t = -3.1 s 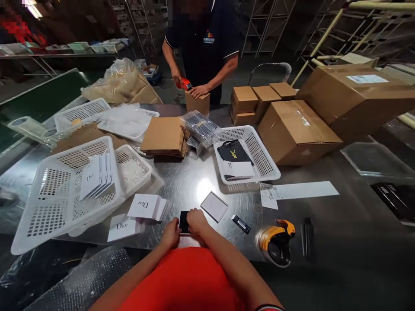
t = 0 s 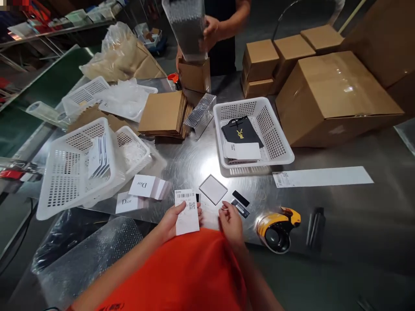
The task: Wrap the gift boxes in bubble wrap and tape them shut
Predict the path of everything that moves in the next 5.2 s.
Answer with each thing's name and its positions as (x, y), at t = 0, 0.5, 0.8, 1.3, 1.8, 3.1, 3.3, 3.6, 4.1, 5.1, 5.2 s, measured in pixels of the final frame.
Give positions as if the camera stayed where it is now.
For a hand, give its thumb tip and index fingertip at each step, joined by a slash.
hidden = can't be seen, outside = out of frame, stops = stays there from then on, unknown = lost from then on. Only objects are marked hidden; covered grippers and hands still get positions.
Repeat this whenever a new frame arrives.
white gift box with black lining: (197, 201) (197, 201) (197, 201) (197, 201) (197, 201) (170, 203) (165, 204) (164, 203) (169, 203) (176, 203) (176, 204)
white barcode label: (187, 212) (190, 218) (194, 209) (205, 198) hidden (190, 143) stops
small black and silver product: (241, 209) (237, 204) (243, 208) (243, 208) hidden (190, 204) stops
left hand: (188, 201)/(198, 204) (190, 200)/(204, 207) (193, 193)/(205, 197) (208, 209)/(210, 203) unknown
right hand: (221, 210)/(220, 203) (235, 203)/(234, 198) (207, 206)/(205, 206) (213, 203)/(211, 206) unknown

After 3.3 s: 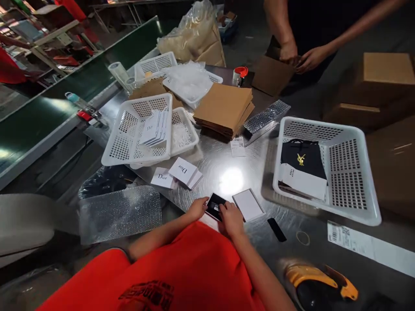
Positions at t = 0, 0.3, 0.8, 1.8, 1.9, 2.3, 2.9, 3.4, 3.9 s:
white gift box with black lining: (217, 207) (213, 205) (217, 206) (224, 209) (225, 212) (226, 214) (218, 212) (221, 212) (235, 235)
white Dior box lid: (248, 205) (248, 205) (248, 205) (248, 205) (248, 205) (248, 205) (248, 205) (246, 205) (235, 215)
black foam strip: (276, 229) (276, 229) (276, 229) (276, 229) (276, 229) (271, 224) (218, 203) hidden hidden
left hand: (206, 208)/(211, 201) (206, 208)/(210, 200) (206, 207)/(210, 202) (210, 203)/(209, 200) (209, 203)/(209, 200) (207, 204)/(211, 200) (208, 204)/(212, 199) (204, 201)/(208, 197) (232, 211)/(231, 205)
right hand: (222, 210)/(219, 209) (224, 211)/(222, 210) (220, 211)/(218, 209) (228, 222)/(220, 213) (233, 221)/(226, 211) (272, 226)/(269, 220) (221, 205)/(218, 203) (243, 220)/(240, 217) (256, 211)/(252, 206)

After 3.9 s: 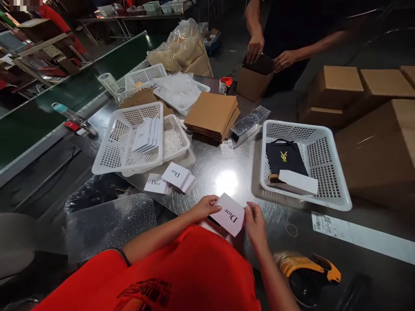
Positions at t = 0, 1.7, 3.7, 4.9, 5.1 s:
white gift box with black lining: (222, 221) (212, 210) (202, 180) hidden hidden
white Dior box lid: (228, 214) (212, 207) (203, 179) hidden hidden
white Dior gift box: (156, 183) (156, 183) (185, 181) (260, 219) (260, 219)
white Dior gift box: (176, 175) (176, 175) (193, 185) hidden hidden
white Dior gift box: (187, 184) (187, 184) (192, 192) hidden hidden
left hand: (225, 209)/(224, 205) (206, 209)/(208, 207) (181, 184)/(181, 176) unknown
right hand: (247, 208)/(243, 204) (213, 216)/(210, 201) (207, 188)/(212, 188) unknown

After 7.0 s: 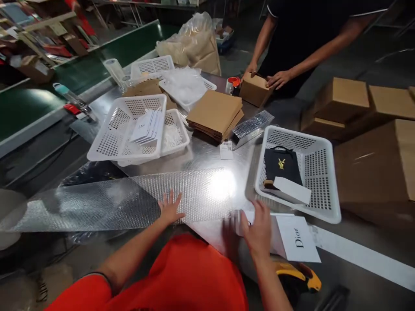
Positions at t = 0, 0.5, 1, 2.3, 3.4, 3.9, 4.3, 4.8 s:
white gift box with black lining: (297, 238) (292, 232) (216, 197) (215, 199) (255, 220) stops
white Dior box lid: (298, 238) (294, 230) (216, 195) (216, 198) (255, 220) stops
bubble wrap strip: (136, 202) (134, 202) (135, 201) (130, 196) (137, 195) (150, 197) (152, 200) (155, 196)
black utility knife: (337, 300) (337, 300) (337, 300) (337, 300) hidden hidden (207, 198) (200, 189)
left hand: (184, 215)/(180, 193) (182, 212)/(182, 191) (178, 215)/(183, 193) (176, 213)/(181, 192) (176, 213)/(182, 193) (181, 212)/(181, 191) (165, 197)/(165, 184) (168, 195)/(166, 181)
right hand: (245, 209)/(251, 202) (278, 230)/(296, 223) (210, 200)/(221, 189) (209, 206)/(223, 196) unknown

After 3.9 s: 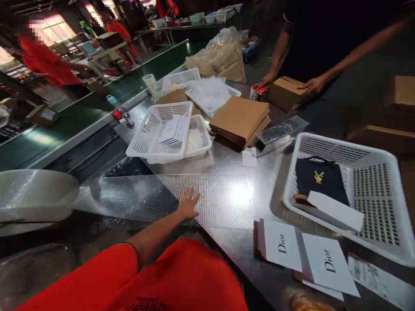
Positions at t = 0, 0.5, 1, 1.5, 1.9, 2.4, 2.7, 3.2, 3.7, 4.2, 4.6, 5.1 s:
bubble wrap strip: (169, 197) (166, 198) (169, 193) (173, 188) (172, 189) (168, 184) (167, 188) (165, 189) (165, 189) (169, 191) (173, 189) (174, 190)
black utility knife: hidden (229, 204) (221, 195) (244, 192) (241, 193) (196, 184) (181, 184) (170, 180) (173, 181) (178, 181) (210, 182) (256, 183)
left hand: (197, 215)/(199, 194) (183, 198)/(184, 186) (186, 196)/(185, 183) (197, 191)/(198, 179) (176, 192)/(175, 176) (169, 187)/(173, 173) (168, 187)/(172, 172) (170, 186)/(173, 172) (172, 186)/(173, 172) (176, 190)/(179, 174) (174, 191)/(177, 175) (172, 191)/(176, 175)

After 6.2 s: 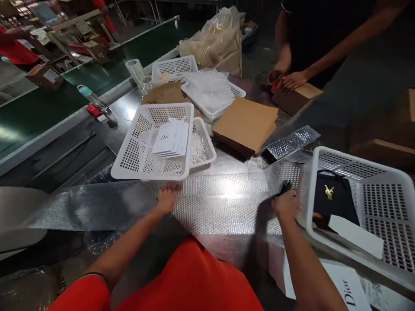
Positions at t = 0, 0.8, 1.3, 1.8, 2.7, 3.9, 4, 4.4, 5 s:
white gift box with black lining: (290, 276) (295, 270) (295, 271) (240, 224) (231, 222) (232, 224) (232, 225) (231, 221) (234, 223)
white Dior box lid: (290, 276) (297, 270) (297, 271) (242, 222) (232, 220) (234, 223) (234, 224) (232, 220) (234, 222)
bubble wrap strip: (172, 206) (163, 209) (160, 211) (159, 209) (159, 209) hidden hidden (145, 212) (148, 214)
black utility knife: (285, 188) (295, 205) stops
left hand: (175, 205)/(179, 186) (196, 233)/(205, 220) (193, 238)/(204, 223) (189, 240)/(201, 223) (190, 240)/(201, 223) (219, 240)/(230, 232) (219, 241)/(230, 231) (218, 243)/(228, 233) (230, 223)/(223, 214)
right hand: (272, 194)/(281, 189) (281, 273)/(309, 275) (277, 273)/(309, 274) (233, 232)/(250, 221) (223, 228)/(240, 220) unknown

